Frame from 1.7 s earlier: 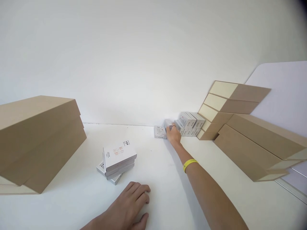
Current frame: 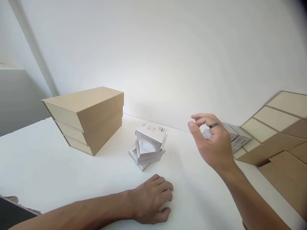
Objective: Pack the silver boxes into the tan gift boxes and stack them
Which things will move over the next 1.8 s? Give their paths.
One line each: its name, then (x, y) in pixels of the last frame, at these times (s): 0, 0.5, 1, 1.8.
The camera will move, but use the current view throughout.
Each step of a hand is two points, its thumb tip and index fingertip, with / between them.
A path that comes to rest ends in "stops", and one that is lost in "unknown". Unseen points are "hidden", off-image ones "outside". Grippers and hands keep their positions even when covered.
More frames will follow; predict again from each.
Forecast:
silver box: hidden hidden (224, 130) (201, 127)
silver box: hidden hidden (221, 136) (198, 135)
left hand: (169, 212)/(169, 203) (165, 206)/(170, 208) (167, 205)/(171, 206) (166, 208)/(172, 205)
right hand: (193, 123)/(194, 131) (212, 155)/(217, 157) (221, 137)/(228, 137) (208, 128)/(203, 132)

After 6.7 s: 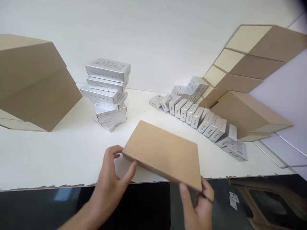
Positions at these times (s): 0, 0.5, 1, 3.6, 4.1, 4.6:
row of silver boxes: (199, 119) (199, 119) (199, 119) hidden (193, 118) (164, 107)
left hand: (133, 157)/(126, 148) (132, 175)/(125, 171) (137, 181)/(137, 169) unknown
right hand: (180, 183)/(194, 173) (180, 176)/(193, 168) (226, 137)/(212, 136) unknown

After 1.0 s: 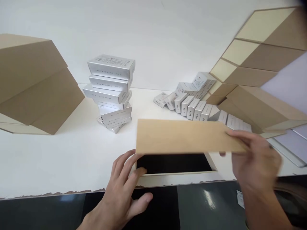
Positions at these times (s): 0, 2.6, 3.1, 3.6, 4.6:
tan gift box: (177, 153) (178, 165) stops
row of silver boxes: (201, 111) hidden (201, 115) (170, 105) (161, 98)

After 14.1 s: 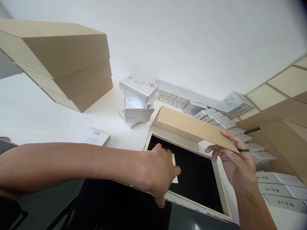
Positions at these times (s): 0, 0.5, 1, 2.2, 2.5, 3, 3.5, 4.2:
silver box: (171, 168) (153, 163) (153, 163) hidden hidden hidden hidden hidden
silver box: (95, 137) (95, 137) (102, 155) (158, 167) (166, 172) stops
silver box: (139, 89) (139, 89) (139, 89) (139, 89) (139, 89) (178, 210) (197, 186) (197, 186)
silver box: (140, 100) (140, 100) (140, 100) (140, 100) (140, 100) (140, 100) (140, 100) (144, 54)
left hand: (165, 208)/(175, 169) (103, 160)/(86, 131) (79, 155)/(114, 146) (151, 225)/(186, 178) (133, 98)/(152, 67) outside/(198, 169) outside/(187, 192) (147, 43)/(161, 25)

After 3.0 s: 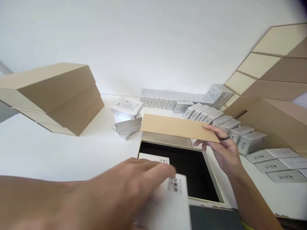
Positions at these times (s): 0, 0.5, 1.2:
silver box: (166, 203) (191, 180) (191, 180)
silver box: (127, 108) (127, 108) (116, 79)
left hand: outside/(176, 162) (142, 228)/(166, 184) (112, 74)/(122, 57)

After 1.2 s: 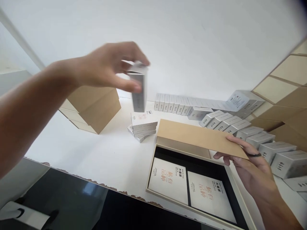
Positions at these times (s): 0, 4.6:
tan gift box: (198, 176) (183, 210)
right hand: (232, 153)/(228, 137) (193, 213)/(257, 144)

